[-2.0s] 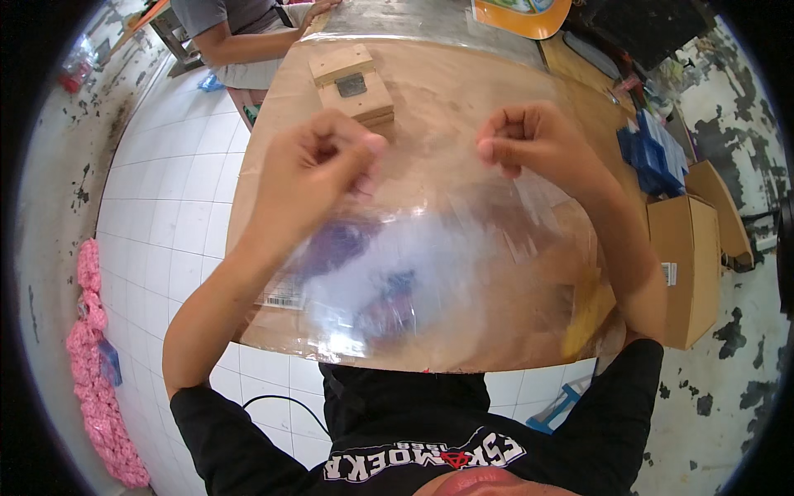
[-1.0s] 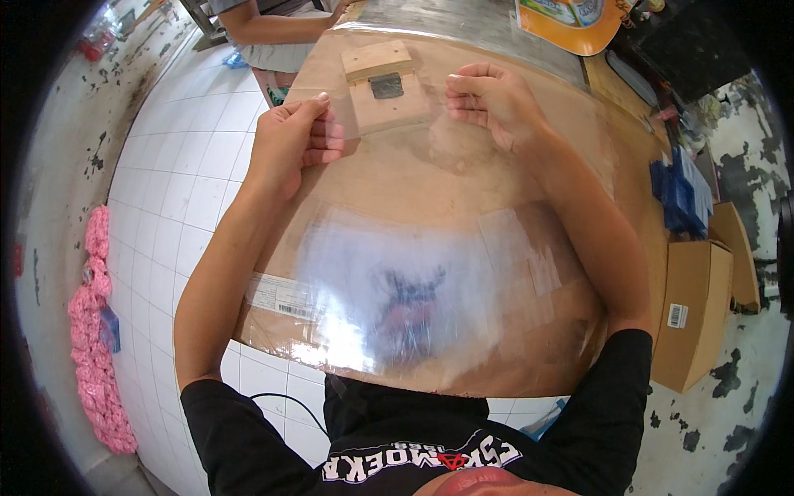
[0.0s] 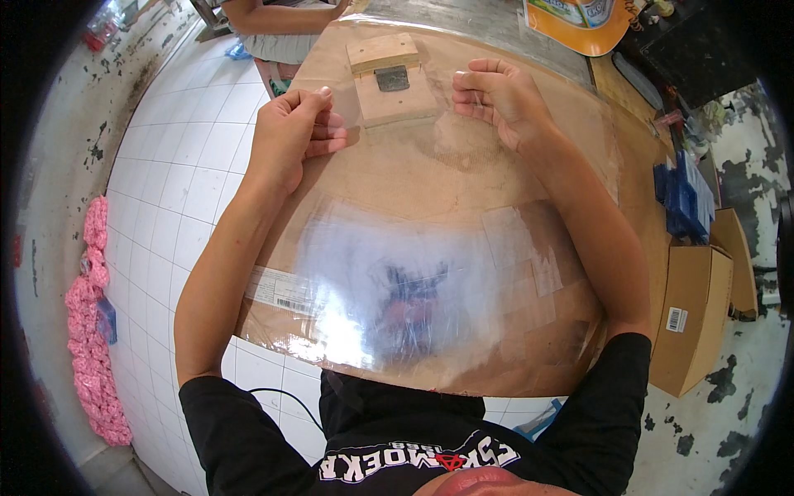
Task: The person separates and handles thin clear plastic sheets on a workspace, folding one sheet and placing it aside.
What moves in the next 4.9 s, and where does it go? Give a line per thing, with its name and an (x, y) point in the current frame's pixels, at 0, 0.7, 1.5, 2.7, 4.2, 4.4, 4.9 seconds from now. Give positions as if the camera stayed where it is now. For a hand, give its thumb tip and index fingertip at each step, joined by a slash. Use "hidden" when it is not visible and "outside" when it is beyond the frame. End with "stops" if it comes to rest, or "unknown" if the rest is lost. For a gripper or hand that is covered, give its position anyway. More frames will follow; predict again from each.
clear plastic sheet: hidden hidden hidden hidden (506, 247) (532, 255) (509, 258)
left hand: (329, 90)/(330, 106) (327, 89)/(327, 106) (323, 89)/(325, 106) (320, 88)/(324, 103) (460, 233)/(443, 223) (496, 248)/(478, 235) (494, 251)/(503, 208)
right hand: (460, 75)/(468, 68) (457, 73)/(464, 66) (467, 73)/(469, 67) (468, 70)/(469, 66) (545, 247)/(529, 188) (543, 257)/(534, 193) (556, 242)/(555, 218)

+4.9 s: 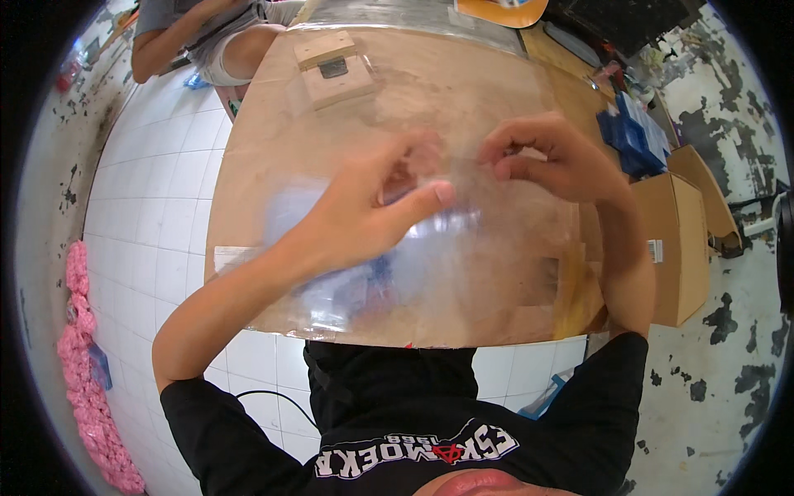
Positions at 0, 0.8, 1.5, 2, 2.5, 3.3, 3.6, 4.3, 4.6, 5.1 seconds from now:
clear plastic sheet: (453, 192) (428, 222) (432, 227) (429, 222) (422, 150) (423, 161) (430, 167) (420, 151) (431, 162) (432, 189)
left hand: (432, 179)/(436, 147) (431, 203)/(441, 169) (431, 213)/(443, 176) (425, 181)/(454, 184) (352, 122)/(376, 130) (381, 128)/(402, 138) (390, 130)/(411, 142) (376, 121)/(395, 134) (387, 129)/(402, 132) (407, 155)/(419, 144)
right hand: (497, 175)/(491, 153) (450, 187)/(445, 155) (454, 194)/(447, 163) (455, 197)/(456, 180) (620, 83)/(611, 79) (414, 206)/(410, 178) (432, 152)/(429, 111) (598, 124)/(583, 132) (401, 247)/(416, 229) (431, 154)/(417, 116)

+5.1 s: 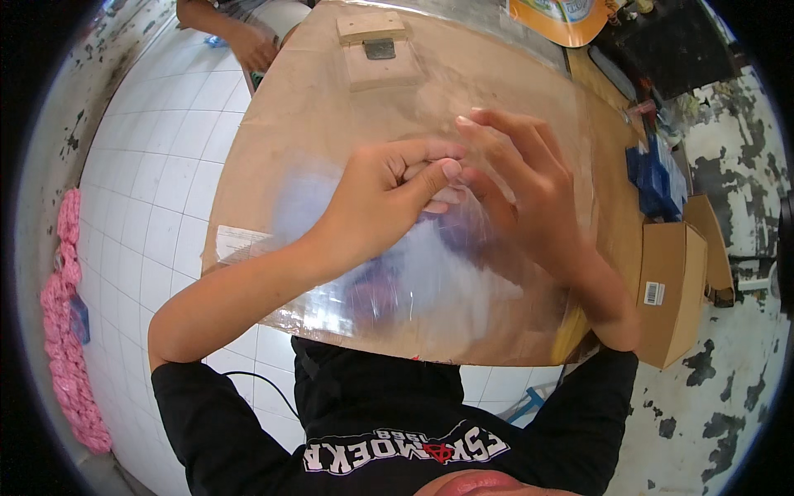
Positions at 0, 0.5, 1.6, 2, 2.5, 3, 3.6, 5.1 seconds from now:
clear plastic sheet: (469, 205) (467, 217) (468, 239) (472, 242) (477, 250) (480, 256) (483, 257) (495, 270)
left hand: (451, 164)/(461, 153) (451, 171)/(474, 158) (466, 194)/(478, 180) (458, 199)/(467, 195) (460, 210)/(465, 211) (458, 216)/(463, 219) (465, 223)/(472, 220) (477, 236)/(477, 232)
right hand: (474, 168)/(471, 125) (482, 172)/(480, 141) (483, 186)/(486, 168) (484, 199)/(481, 183) (487, 207)/(483, 193) (483, 212)/(482, 200) (486, 218)/(486, 209) (495, 224)/(497, 218)

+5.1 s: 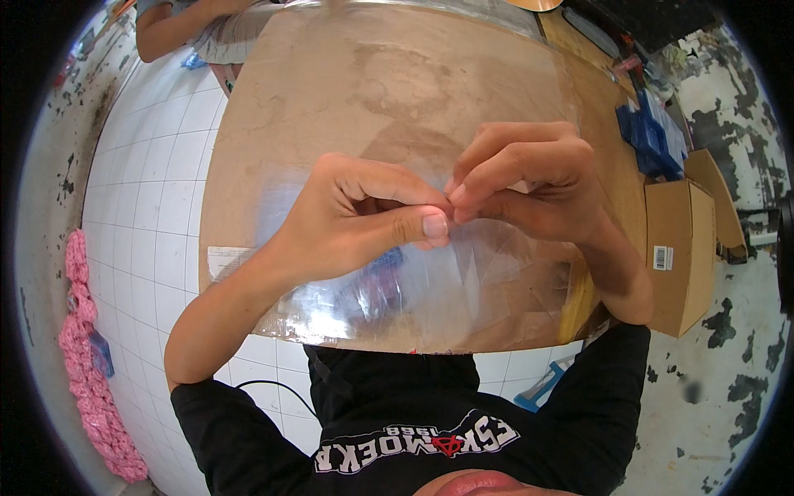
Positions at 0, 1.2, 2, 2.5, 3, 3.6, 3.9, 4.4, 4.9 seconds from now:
clear plastic sheet: (471, 258) (445, 141) (365, 250) hidden hidden hidden hidden hidden hidden
clear plastic sheet: hidden hidden hidden hidden hidden hidden (414, 197) (421, 220) (423, 225)
left hand: (445, 225)/(449, 219) (355, 125)/(356, 131) (298, 247)/(286, 243) (315, 131)/(301, 97) (386, 217)/(374, 166) (400, 194)/(387, 163) (399, 224)/(395, 171) (400, 248)/(401, 194) (404, 250)/(399, 204)
right hand: (467, 208)/(464, 202) (664, 57)/(651, 49) (612, 38)/(597, 39) (367, 214)/(348, 170) (442, 271)/(420, 194) (449, 237)/(446, 176) (441, 248)/(443, 184) (440, 241)/(442, 195) (444, 239)/(442, 209)

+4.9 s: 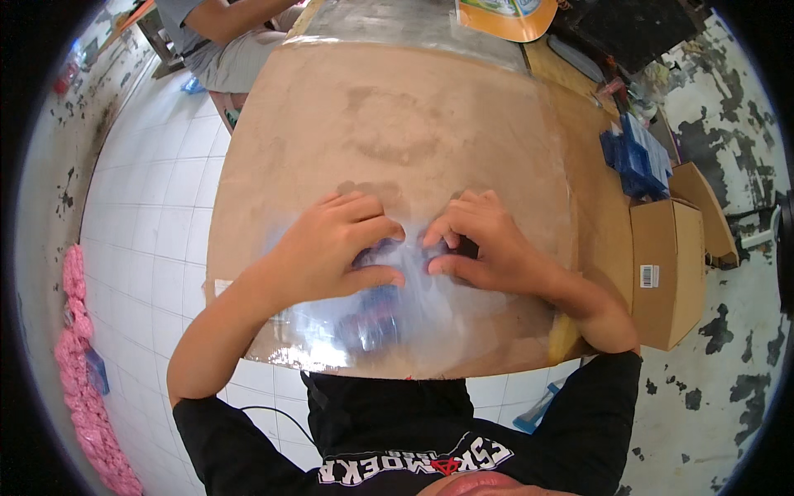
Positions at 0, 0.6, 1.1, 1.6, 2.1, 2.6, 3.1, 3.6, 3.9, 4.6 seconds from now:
clear plastic sheet: (416, 260) (416, 275) (420, 259) (458, 204) (475, 275) (481, 263) (454, 210) (334, 146) (332, 131) (328, 133)
left hand: (398, 284)/(393, 242) (392, 260)/(389, 249) (394, 261)/(394, 236) (387, 259)/(391, 214) (442, 258)/(450, 229) (423, 225)/(420, 250) (402, 234)/(396, 194) (277, 137)/(276, 164) (279, 119)/(279, 145) (269, 124)/(272, 142)
right hand: (435, 273)/(433, 246) (439, 256)/(436, 240) (454, 224)/(463, 223) (522, 163)/(525, 172) (502, 253)/(516, 223) (555, 216)/(560, 203) (520, 165)/(514, 163) (390, 113)/(402, 125) (388, 97)/(397, 110) (392, 101)/(396, 93)

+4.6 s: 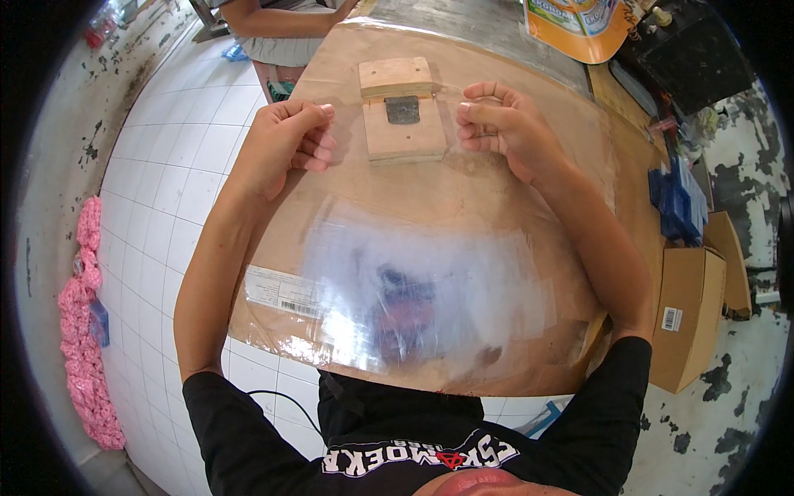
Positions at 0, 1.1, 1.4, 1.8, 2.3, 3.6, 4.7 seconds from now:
clear plastic sheet: hidden hidden hidden hidden hidden (487, 276) (512, 250)
left hand: (329, 106)/(330, 127) (329, 104)/(325, 124) (329, 104)/(326, 124) (325, 104)/(326, 122) (323, 105)/(325, 122) (473, 268)/(477, 237) (471, 221)/(459, 194)
right hand: (465, 106)/(467, 97) (470, 103)/(470, 94) (469, 101)/(471, 93) (475, 99)/(474, 94) (473, 101)/(473, 92) (502, 308)/(512, 242) (573, 213)/(565, 210)

